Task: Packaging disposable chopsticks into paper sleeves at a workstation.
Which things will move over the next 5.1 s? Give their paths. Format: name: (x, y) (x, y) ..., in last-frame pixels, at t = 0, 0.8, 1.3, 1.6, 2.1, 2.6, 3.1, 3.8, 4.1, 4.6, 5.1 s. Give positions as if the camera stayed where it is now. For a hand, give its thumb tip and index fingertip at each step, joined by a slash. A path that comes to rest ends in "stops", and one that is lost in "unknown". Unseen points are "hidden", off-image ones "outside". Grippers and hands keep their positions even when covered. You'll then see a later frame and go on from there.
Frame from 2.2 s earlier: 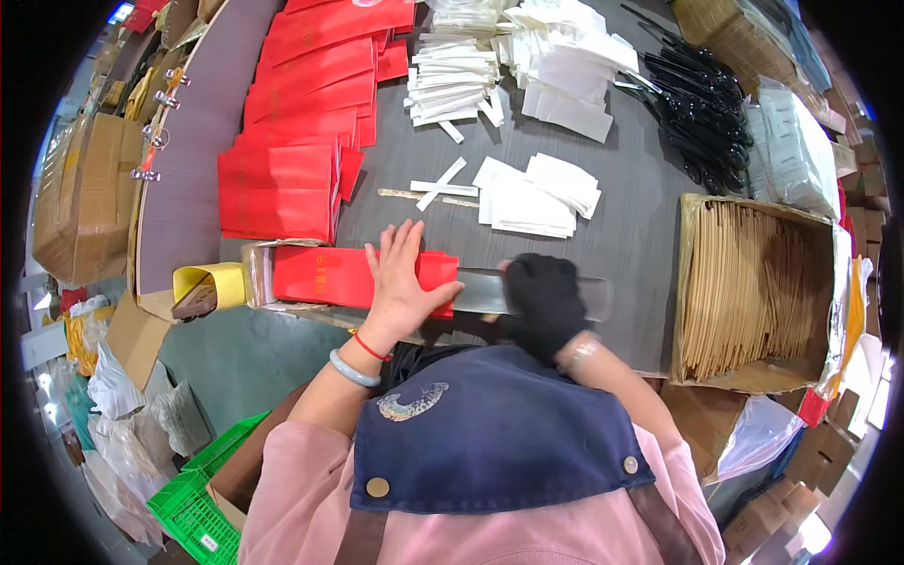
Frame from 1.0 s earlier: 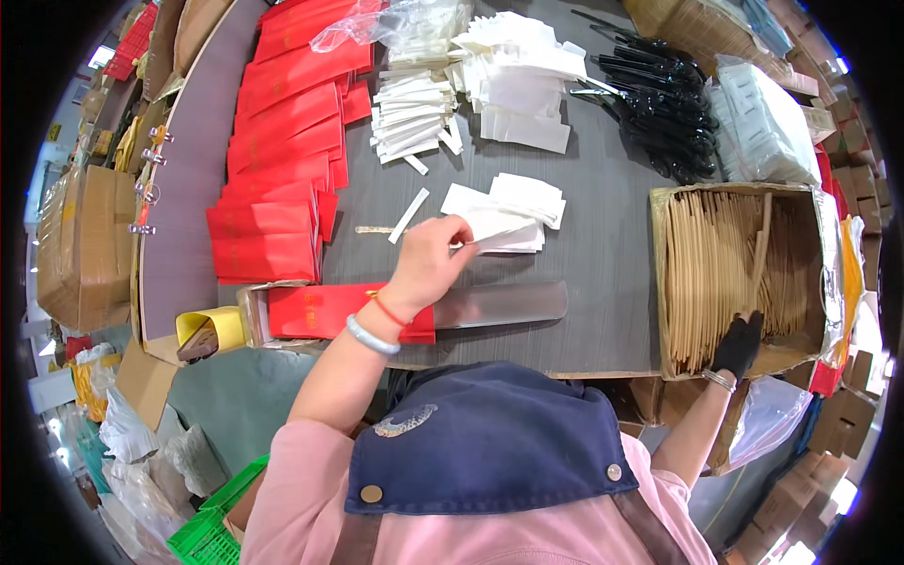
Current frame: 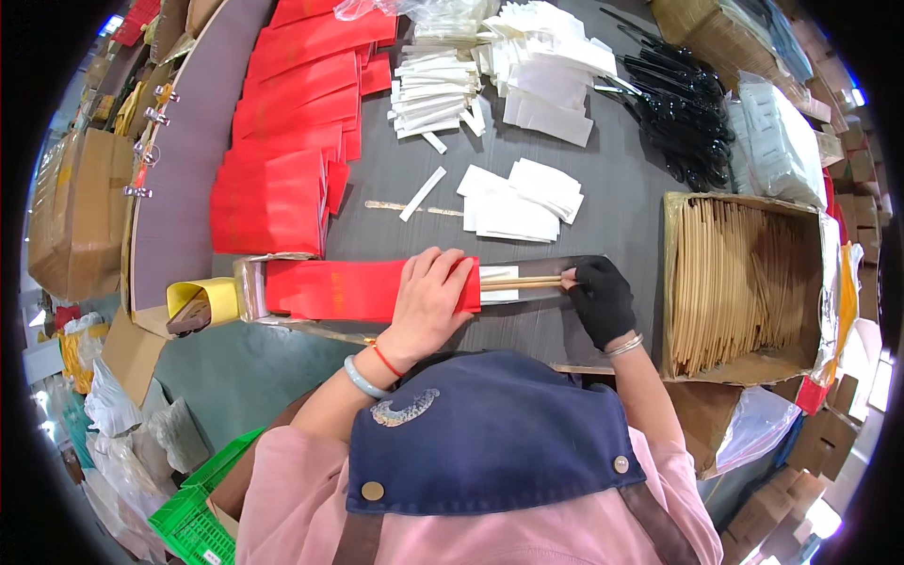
metal guide scoop: (531, 278) (528, 276) (528, 277) (525, 286) (474, 294) (491, 293) stops
red paper sleeve: (376, 290) (276, 205) (270, 224) stops
red paper sleeve: hidden (356, 295) (344, 288) (336, 289) (333, 291) (346, 290) (346, 290) (361, 288) (354, 289) (334, 289) (329, 289)
pair of wooden chopsticks: hidden hidden hidden hidden hidden hidden hidden hidden (743, 253) (696, 255) (499, 276)
folded white napkin: (514, 216) (514, 216) (514, 216) (514, 216) (514, 216) (514, 216) (512, 217) (494, 295) stops
thin white toothpick packet: (422, 194) (422, 194) (422, 194) (422, 194) (422, 194) (426, 187) (504, 213) (483, 293) (470, 294) stops
left hand: (466, 314)/(472, 262) (335, 176)/(343, 160) (450, 294)/(438, 255) (434, 292)/(409, 246) (436, 291)/(395, 239) (416, 204)/(407, 202) (494, 222)/(495, 206) (457, 298)/(466, 286) (442, 301)/(453, 282) (421, 302)/(424, 270) (416, 323)/(428, 269)
right hand: (564, 285)/(565, 275) (541, 307)/(559, 262) (541, 308)/(559, 263) (538, 315)/(551, 268) (473, 321)/(479, 271) (707, 295)/(722, 289) (715, 313)/(721, 313) (710, 308)/(716, 307) (742, 315)/(746, 305) (651, 284)/(651, 275) (563, 305)/(556, 285)

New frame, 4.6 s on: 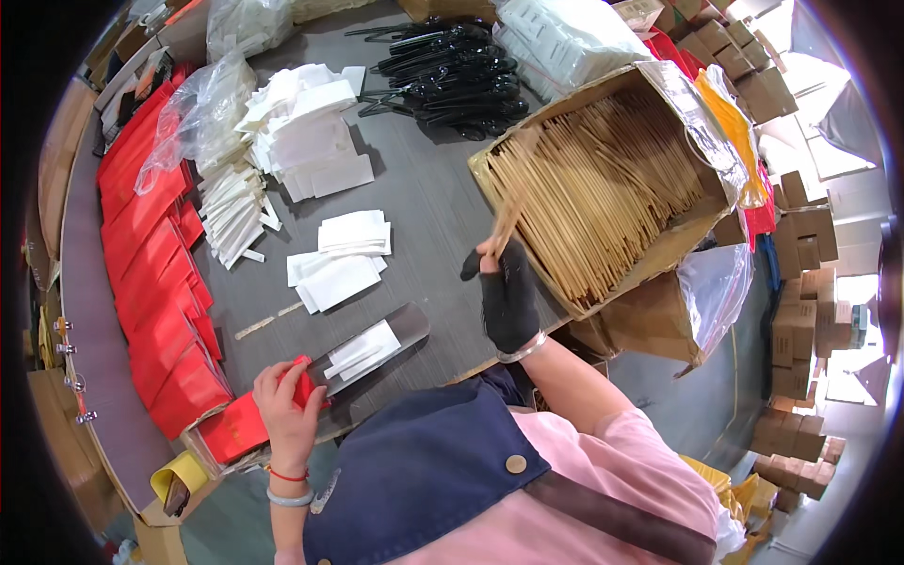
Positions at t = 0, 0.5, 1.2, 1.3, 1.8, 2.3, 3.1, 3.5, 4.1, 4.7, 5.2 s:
metal guide scoop: (393, 335) (393, 335) (393, 335) (393, 335) (411, 302) (402, 339) (361, 359) (358, 353) stops
red paper sleeve: (247, 421) (249, 422) (283, 402) (280, 402) (159, 340) stops
red paper sleeve: hidden hidden hidden hidden (273, 406) (256, 419) (264, 409) stops
pair of wooden chopsticks: (511, 201) (365, 333) (362, 353) hidden hidden hidden hidden hidden hidden hidden hidden
folded white napkin: hidden hidden hidden hidden hidden hidden hidden hidden (351, 229) (352, 233) (368, 314)
bunch of white toothpick packets: (240, 234) (240, 234) (240, 234) (240, 234) (240, 234) (240, 234) (240, 234) (246, 285) stops
thin white toothpick packet: hidden hidden hidden hidden hidden hidden hidden hidden (252, 242) (348, 234) (358, 322)
left hand: (318, 392)/(302, 366) (329, 410)/(305, 364) (359, 380)/(335, 335) (352, 376)/(335, 332) (264, 363)/(232, 338) (330, 377)/(272, 351) (285, 258)/(271, 227) (268, 300)/(261, 274) (244, 261)/(244, 262) (343, 249)/(334, 226) (356, 334)/(343, 319)
right hand: (484, 257)/(478, 250) (433, 322)/(416, 308) (372, 351)/(368, 336) (362, 366)/(356, 335) (419, 332)/(406, 286) (401, 368)/(381, 318) (385, 321)/(377, 276) (425, 299)/(418, 263) (449, 280)/(449, 246) (598, 231)/(607, 223) (633, 221)/(637, 210)

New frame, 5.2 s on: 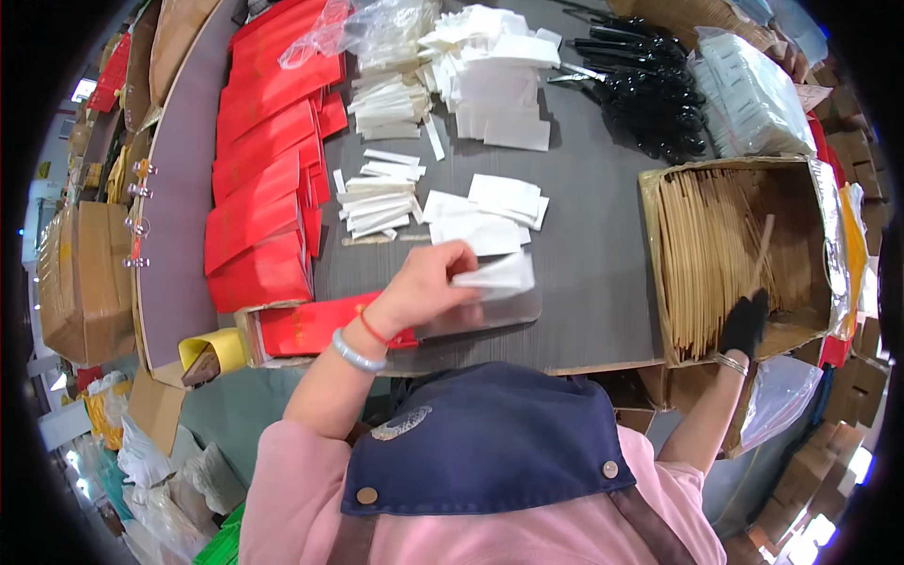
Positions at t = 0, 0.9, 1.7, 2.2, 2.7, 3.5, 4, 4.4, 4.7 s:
metal guide scoop: (487, 312) (487, 312) (469, 304) (483, 292) (423, 318) (463, 311) stops
red paper sleeve: (325, 325) (330, 328) (357, 327) (250, 238) stops
pair of wooden chopsticks: (761, 260) (502, 274) hidden hidden hidden hidden hidden hidden hidden
pair of wooden chopsticks: hidden hidden hidden hidden hidden hidden (760, 231) (730, 244) (567, 230)
folded white napkin: (497, 277) (472, 311) hidden hidden hidden hidden hidden hidden hidden
folded white napkin: hidden (478, 234) (478, 234) (478, 234) (478, 234) (478, 234) (480, 236) (477, 236) (489, 293)
thin white toothpick packet: (483, 280) (459, 309) hidden hidden hidden hidden hidden hidden hidden
thin white toothpick packet: hidden hidden hidden hidden hidden (467, 245) (471, 240) (470, 244) (477, 290)
left hand: (474, 289)/(467, 270) (427, 335)/(420, 300) (443, 327)/(458, 287) (399, 306)/(368, 265) (423, 311)/(379, 265) (450, 249)/(447, 241) (457, 254)/(453, 232) (455, 254)/(452, 239) (462, 305)/(455, 293)
right hand: (744, 296)/(750, 287) (566, 294)/(550, 277) (486, 321)/(491, 274) (526, 317)/(534, 267) (445, 343)/(446, 291) (717, 291)/(726, 285) (746, 292)/(749, 289) (668, 277)/(663, 266) (593, 276)/(586, 266)

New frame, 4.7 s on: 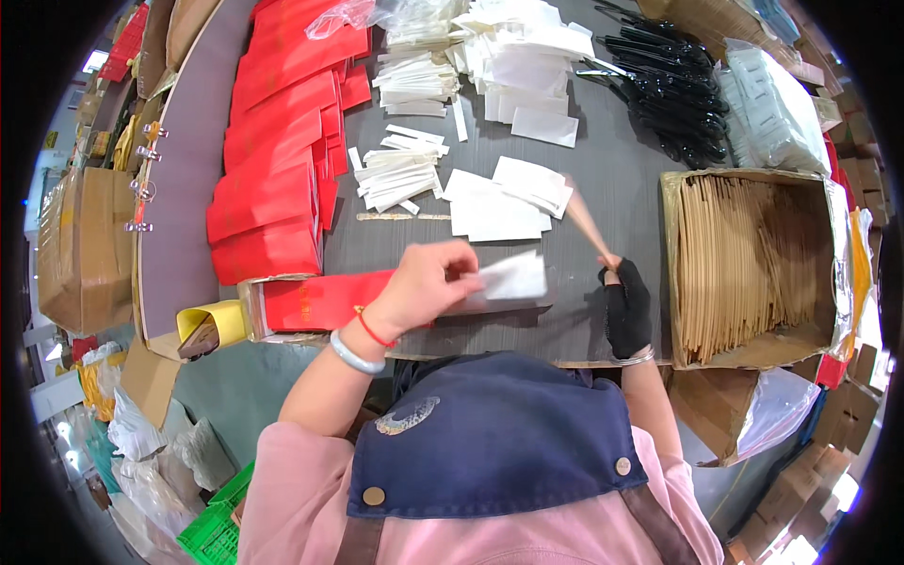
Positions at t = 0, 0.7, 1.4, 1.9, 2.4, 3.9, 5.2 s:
metal guide scoop: (501, 294) (501, 294) (512, 272) (452, 296) (488, 291) (488, 291) (530, 259)
red paper sleeve: (336, 302) (360, 304) (253, 222) (253, 222) (253, 222) (253, 222) hidden
red paper sleeve: hidden hidden (313, 307) (338, 302) (365, 302) (346, 301) (291, 249)
pair of wooden chopsticks: (588, 223) (493, 285) hidden hidden hidden hidden hidden
folded white napkin: (508, 278) (480, 291) hidden hidden hidden hidden hidden
folded white napkin: (504, 218) (504, 218) (504, 218) (504, 218) (504, 218) (498, 286) hidden
thin white toothpick packet: hidden hidden hidden (410, 205) (411, 209) (485, 290) hidden
left hand: (477, 289)/(471, 276) (458, 321)/(459, 266) (402, 274)/(373, 230) (432, 293)/(392, 245) (403, 217)/(399, 214) (454, 299)/(460, 274) (388, 259)/(400, 249)
right hand: (610, 272)/(604, 261) (553, 279)/(552, 271) (538, 303)/(554, 254) (464, 323)/(471, 273) (725, 274)/(736, 269) (587, 285)/(578, 265) (545, 297)/(560, 246)

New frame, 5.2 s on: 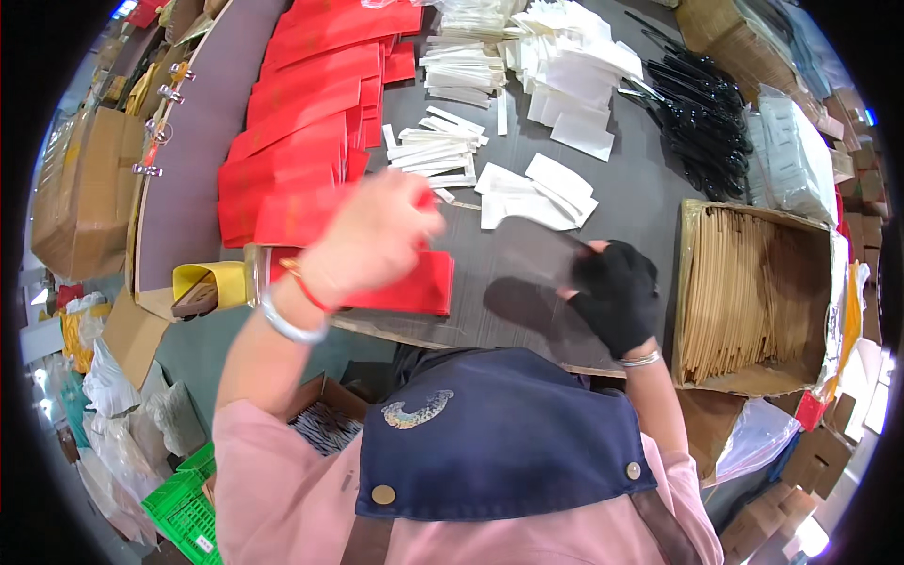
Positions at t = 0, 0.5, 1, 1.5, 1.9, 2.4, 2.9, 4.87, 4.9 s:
metal guide scoop: (557, 260) (529, 288) (518, 285) stops
red paper sleeve: (308, 218) (276, 189) (276, 189) (276, 189) (276, 189) (276, 189) (276, 189) hidden hidden
red paper sleeve: (395, 288) (351, 281) (365, 278) (365, 278) (365, 278) (365, 278) (369, 280) (276, 194) (276, 194)
pair of wooden chopsticks: hidden hidden hidden hidden (767, 288) (660, 273) (492, 288) hidden hidden
folded white napkin: hidden (535, 214) (535, 214) (535, 214) (531, 217) (508, 288) (498, 283) hidden hidden
thin white toothpick packet: hidden (438, 197) (438, 198) (510, 208) (521, 218) (480, 286) hidden hidden hidden
left hand: (411, 241)/(425, 232) (447, 289)/(406, 234) (428, 204)/(423, 179) (493, 219)/(485, 214) (508, 237)/(496, 227) (464, 298)/(472, 261) (465, 313)/(473, 256) (426, 199)/(424, 195) (426, 199)/(424, 195)
right hand: (561, 299)/(582, 251) (541, 319)/(554, 269) (541, 281)/(561, 235) (722, 318)/(729, 319) (744, 327)/(753, 324) (625, 287)/(617, 281) (537, 291)/(525, 279) (702, 295)/(716, 284) (715, 302)/(728, 294)

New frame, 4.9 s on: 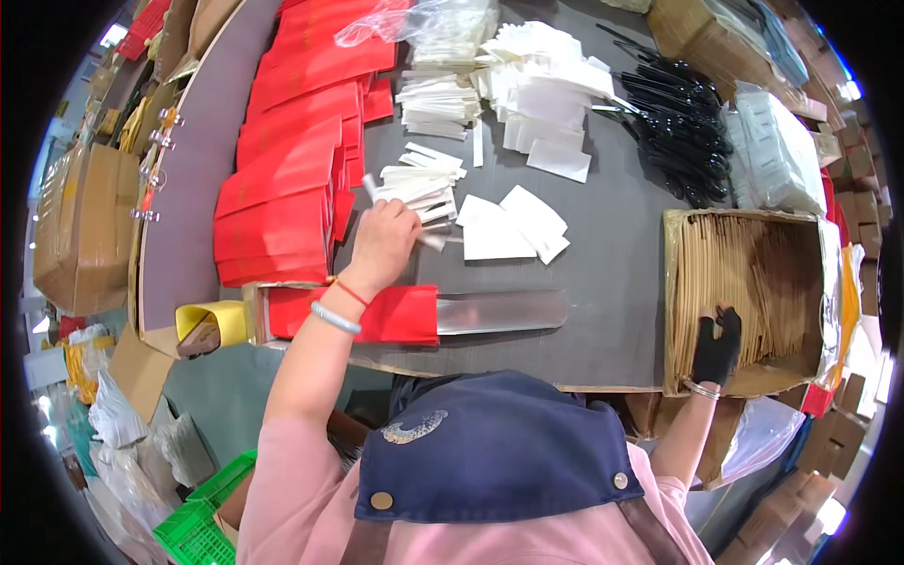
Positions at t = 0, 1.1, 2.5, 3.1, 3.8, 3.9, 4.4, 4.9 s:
metal guide scoop: (496, 311) (496, 311) (517, 308) (471, 315) (517, 311) stops
red paper sleeve: hidden hidden (340, 317) (340, 317) (340, 317) (340, 317) (340, 317) (366, 317)
pair of wooden chopsticks: hidden hidden hidden hidden hidden hidden (565, 281) (503, 303)
folded white napkin: (534, 216) (504, 312) hidden hidden hidden hidden hidden hidden
folded white napkin: hidden (541, 230) (541, 230) (541, 230) (547, 236) (544, 233) (494, 310) hidden
thin white toothpick packet: (429, 240) (485, 315) hidden hidden hidden hidden hidden hidden
thin white toothpick packet: hidden hidden hidden hidden (536, 242) (538, 238) (469, 309) hidden
left hand: (416, 231)/(414, 228) (476, 324)/(479, 301) (440, 318)/(399, 265) (427, 241)/(417, 217) (519, 231)/(518, 228) (521, 225)/(520, 222) (467, 319)/(468, 302) (465, 334)/(469, 281)
right hand: (707, 312)/(719, 302) (621, 313)/(615, 300) (533, 333)/(547, 288) (503, 321)/(512, 277) (716, 326)/(726, 319) (718, 328)/(727, 324) (618, 312)/(610, 296) (553, 303)/(555, 298)

